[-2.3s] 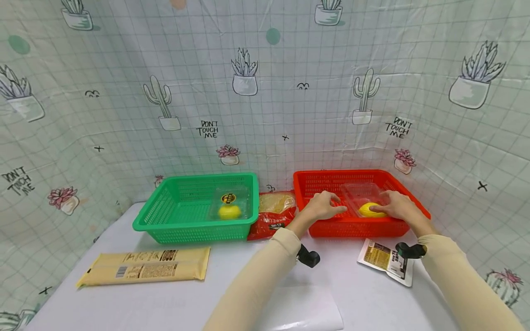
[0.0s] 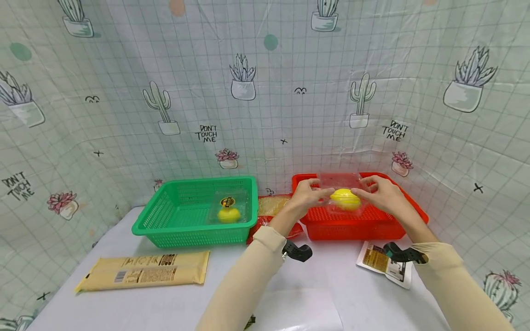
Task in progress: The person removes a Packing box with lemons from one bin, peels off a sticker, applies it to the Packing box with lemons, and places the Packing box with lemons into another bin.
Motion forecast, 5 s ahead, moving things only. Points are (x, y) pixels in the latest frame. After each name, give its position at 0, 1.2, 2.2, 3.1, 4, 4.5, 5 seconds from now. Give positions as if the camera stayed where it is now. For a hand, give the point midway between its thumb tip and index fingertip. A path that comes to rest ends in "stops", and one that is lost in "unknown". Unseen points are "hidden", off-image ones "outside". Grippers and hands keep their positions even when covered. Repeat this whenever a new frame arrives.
clear plastic box with a lemon: (341, 194) (322, 213) (282, 232) (273, 255) stops
left hand: (328, 184) (298, 202) (254, 209) (244, 233) (251, 242) stops
right hand: (355, 185) (341, 190) (318, 222) (305, 248) (306, 249) (304, 249) (292, 255)

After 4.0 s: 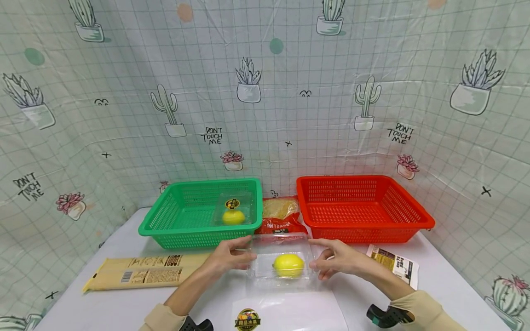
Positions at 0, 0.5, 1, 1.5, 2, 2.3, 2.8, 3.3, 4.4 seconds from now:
round black and yellow sticker: (247, 320) (247, 320) (247, 320) (247, 320) (247, 320) (247, 320) (246, 324) (246, 326) (259, 294)
left hand: (256, 244) (256, 244) (255, 243) (248, 268) (248, 311) (249, 318) (250, 319) (248, 318) (250, 308)
right hand: (311, 252) (309, 251) (297, 257) (269, 292) (254, 313) (252, 315) (253, 319) (253, 313) (266, 282)

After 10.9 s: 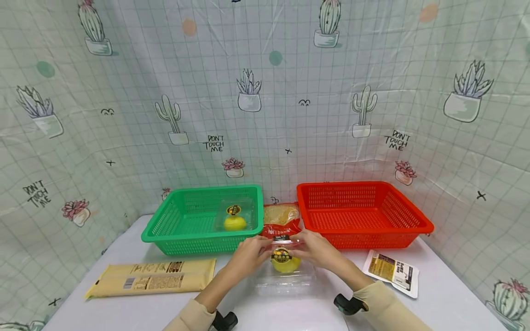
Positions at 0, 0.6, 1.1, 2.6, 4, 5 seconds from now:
clear plastic box with a lemon: (283, 267) (283, 267) (283, 267) (281, 267) (273, 245) (230, 219)
round black and yellow sticker: (282, 256) (282, 256) (282, 256) (281, 255) (271, 234) (227, 205)
left hand: (275, 245) (276, 247) (276, 247) (256, 252) (244, 232) (204, 213)
right hand: (292, 245) (290, 245) (289, 246) (308, 258) (305, 239) (261, 200)

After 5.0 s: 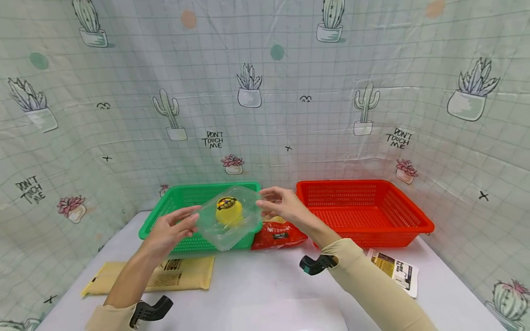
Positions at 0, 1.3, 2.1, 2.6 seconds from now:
clear plastic box with a lemon: (229, 217) (194, 209) (192, 212) (193, 216)
round black and yellow sticker: (226, 203) (188, 196) (187, 205) (189, 210)
left hand: (202, 210) (175, 207) (176, 220) (175, 221)
right hand: (260, 198) (208, 204) (207, 215) (207, 221)

